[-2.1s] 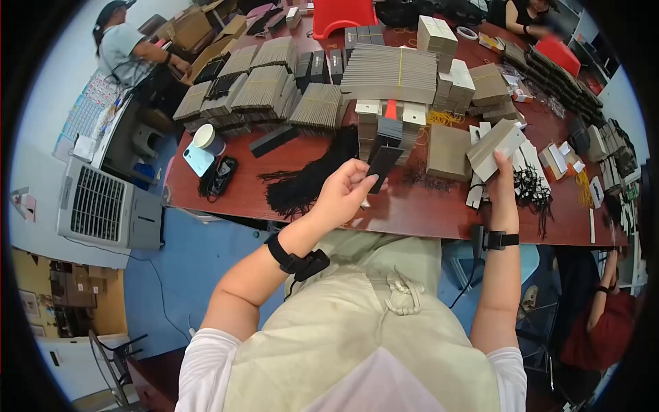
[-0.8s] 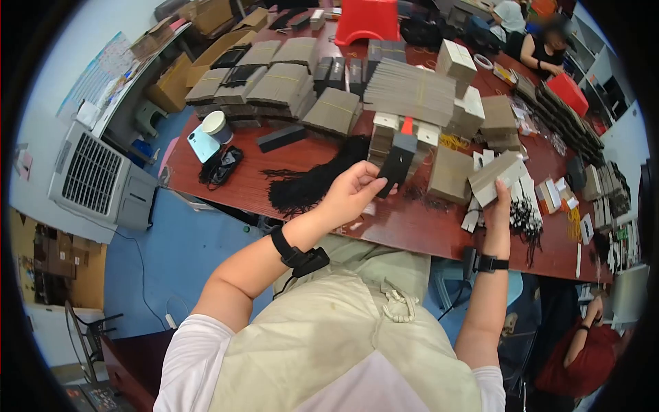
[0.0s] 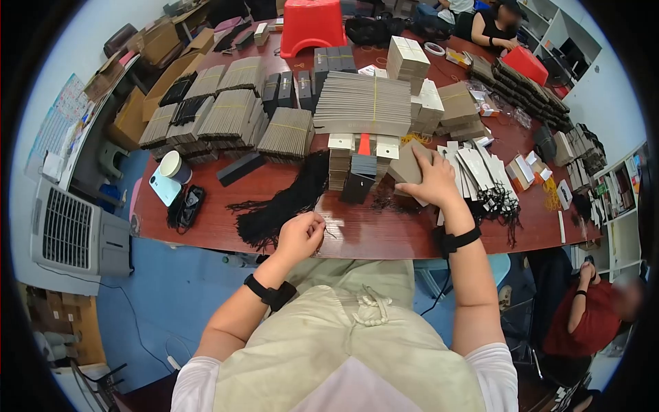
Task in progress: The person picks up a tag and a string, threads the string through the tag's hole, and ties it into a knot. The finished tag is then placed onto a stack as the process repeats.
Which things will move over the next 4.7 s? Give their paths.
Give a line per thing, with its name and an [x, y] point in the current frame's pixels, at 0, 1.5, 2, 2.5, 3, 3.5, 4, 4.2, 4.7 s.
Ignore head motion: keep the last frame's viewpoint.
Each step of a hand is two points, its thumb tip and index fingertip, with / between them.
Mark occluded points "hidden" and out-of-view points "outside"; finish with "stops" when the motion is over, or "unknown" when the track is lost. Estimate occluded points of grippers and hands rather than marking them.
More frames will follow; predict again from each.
stack of beige tags: [410, 167] [397, 162] [401, 165] [403, 171] [408, 169] [416, 170] stops
left hand: [323, 226]/[321, 224] [394, 229]/[397, 201] [392, 196]/[391, 194] [394, 207]/[391, 200] [363, 228]/[371, 214] [327, 233]/[336, 224] stops
right hand: [401, 187]/[418, 149] [401, 186]/[416, 147] [408, 192]/[414, 148] [400, 170]/[410, 143] [415, 172]/[418, 155] [359, 205]/[385, 183] [373, 216]/[382, 207] [382, 202]/[383, 197] [382, 191]/[382, 173]

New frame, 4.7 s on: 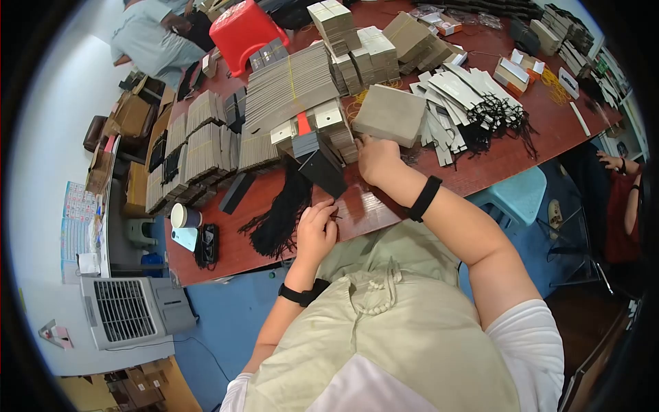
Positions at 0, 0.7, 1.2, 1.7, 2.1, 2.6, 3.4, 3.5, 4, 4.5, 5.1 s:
black string: [337, 216] [334, 215] [332, 214] [333, 219] [332, 219] [333, 219] [333, 219] [333, 220] [327, 221] [330, 218] [319, 207]
left hand: [329, 219]/[334, 208] [329, 219]/[332, 209] [327, 221]/[330, 213] [326, 220]/[330, 214] [327, 221]/[332, 214] [328, 221]/[332, 215] [327, 221]/[330, 215] [326, 221]/[330, 214] [323, 222]/[324, 214] [323, 215]/[322, 214] [318, 211]/[317, 208]
right hand: [367, 156]/[361, 138] [353, 184]/[348, 173] [407, 170]/[410, 154] [403, 177]/[405, 158] [401, 173]/[408, 153] [402, 178]/[407, 165] [389, 177]/[400, 155] [387, 179]/[396, 157] [413, 169]/[412, 157] [411, 172]/[410, 168] [412, 180]/[413, 182]

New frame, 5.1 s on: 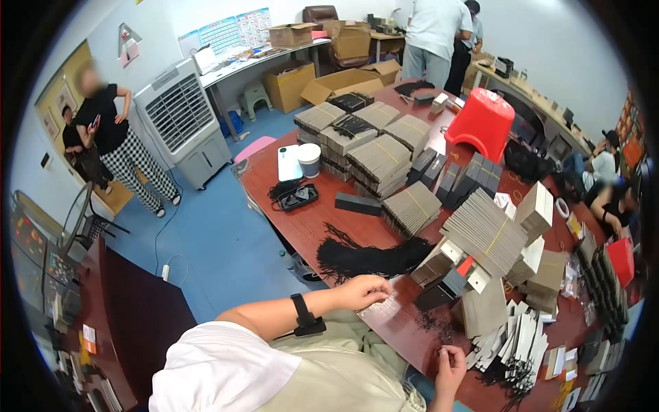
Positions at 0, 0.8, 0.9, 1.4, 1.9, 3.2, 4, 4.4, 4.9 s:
black string: [391, 296] [388, 327] [386, 329] [389, 330] [390, 329] hidden hidden [412, 315] [415, 321]
left hand: [388, 297]/[390, 294] [380, 325]/[380, 321] [376, 327]/[376, 323] [383, 328]/[384, 321] [334, 299]/[346, 306] [384, 336]/[380, 329] [403, 325]/[404, 319] [397, 312]/[396, 312] [395, 312]/[394, 312]
right hand: [445, 351]/[443, 353] [396, 328]/[394, 325] [395, 330]/[395, 327] [405, 333]/[405, 330] [437, 344]/[435, 341] [454, 330]/[458, 316] [415, 318]/[417, 312] [421, 329]/[426, 328] [431, 335]/[436, 336]

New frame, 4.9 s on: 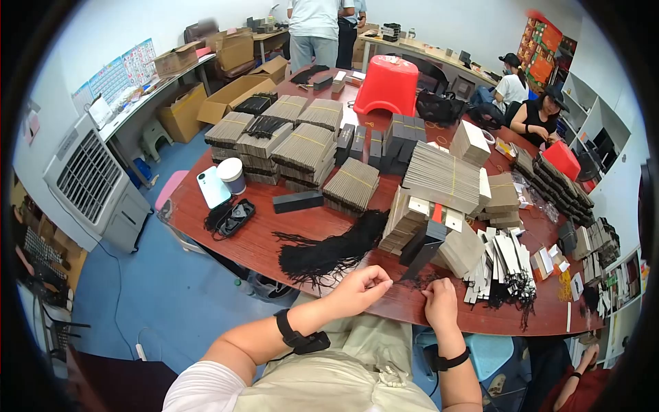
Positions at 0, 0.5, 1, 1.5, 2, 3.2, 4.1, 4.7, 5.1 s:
black string: [408, 285] [410, 278] [412, 279] [411, 278] [410, 280] [396, 311] [410, 289] [413, 289] [419, 288]
left hand: [389, 285]/[388, 287] [400, 276]/[400, 277] [403, 282]/[402, 280] [404, 282]/[405, 279] [402, 281]/[403, 278] [400, 303]/[402, 299] [396, 291]/[398, 288] [392, 298]/[394, 294] [395, 291]/[397, 287]
right hand: [427, 291]/[432, 290] [425, 279]/[422, 274] [427, 282]/[427, 278] [424, 283]/[423, 279] [421, 284]/[420, 280] [396, 313]/[397, 306] [410, 292]/[413, 291] [412, 295]/[420, 295] [409, 296]/[416, 296]

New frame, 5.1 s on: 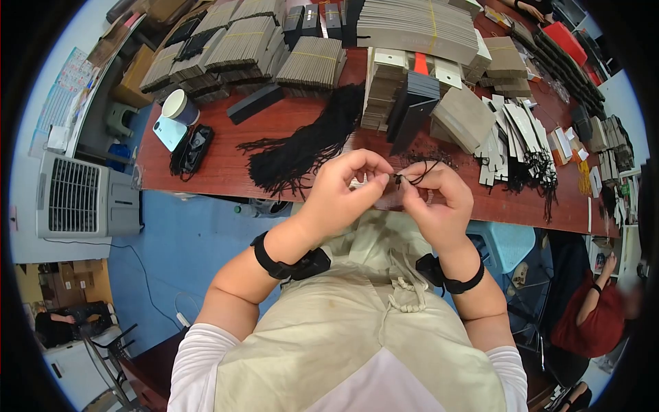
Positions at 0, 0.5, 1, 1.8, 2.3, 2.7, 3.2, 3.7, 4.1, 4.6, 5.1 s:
black string: [418, 173] [399, 173] [394, 190] [410, 204] [406, 187] [378, 199] [372, 200] [370, 194] [381, 174] [417, 125] [393, 117]
beige tag with hole: hidden hidden hidden hidden hidden [467, 105] [465, 105] [471, 122] [410, 131] [411, 124] [410, 126]
left hand: [385, 180]/[387, 175] [379, 182]/[383, 178] [379, 192]/[385, 187] [391, 217]/[384, 216] [394, 200]/[396, 193] [378, 195]/[380, 192] [371, 198]/[372, 195] [365, 192]/[369, 191] [385, 179]/[390, 171] [402, 132]/[404, 118] [384, 121]/[386, 110]
right hand: [406, 186]/[415, 185] [421, 171]/[425, 165] [405, 197]/[401, 188] [407, 204]/[406, 199] [426, 184]/[427, 176] [463, 128]/[470, 127] [479, 116]/[485, 117] [470, 134]/[475, 129] [418, 142]/[421, 139] [412, 135]/[413, 134] [411, 138]/[414, 141]

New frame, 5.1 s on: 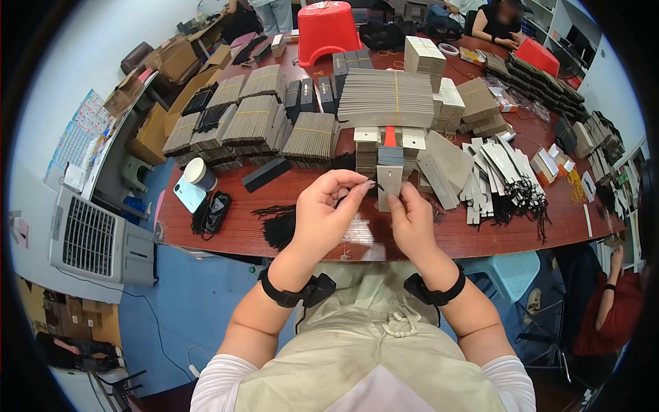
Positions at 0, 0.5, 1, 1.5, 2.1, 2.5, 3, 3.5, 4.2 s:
black string: [371, 184] [378, 178] [366, 187] [353, 210] [378, 202] [395, 199] [431, 213] [418, 213] [383, 227]
beige tag with hole: [389, 187] [390, 189] [405, 183] [394, 195] [375, 219] [376, 208] [401, 230] [373, 226] [365, 246]
left hand: [364, 189]/[365, 180] [361, 183]/[363, 176] [358, 195]/[359, 188] [366, 209]/[366, 203] [368, 216]/[369, 212] [356, 212]/[363, 204] [391, 238]/[398, 222] [354, 225]/[357, 223] [354, 218]/[360, 212]
right hand: [391, 198]/[394, 199] [392, 199]/[394, 199] [401, 188]/[414, 180] [405, 209]/[406, 189] [390, 186]/[388, 186] [427, 182]/[409, 170] [438, 216]/[407, 195] [456, 199]/[442, 184] [382, 237]/[374, 210]

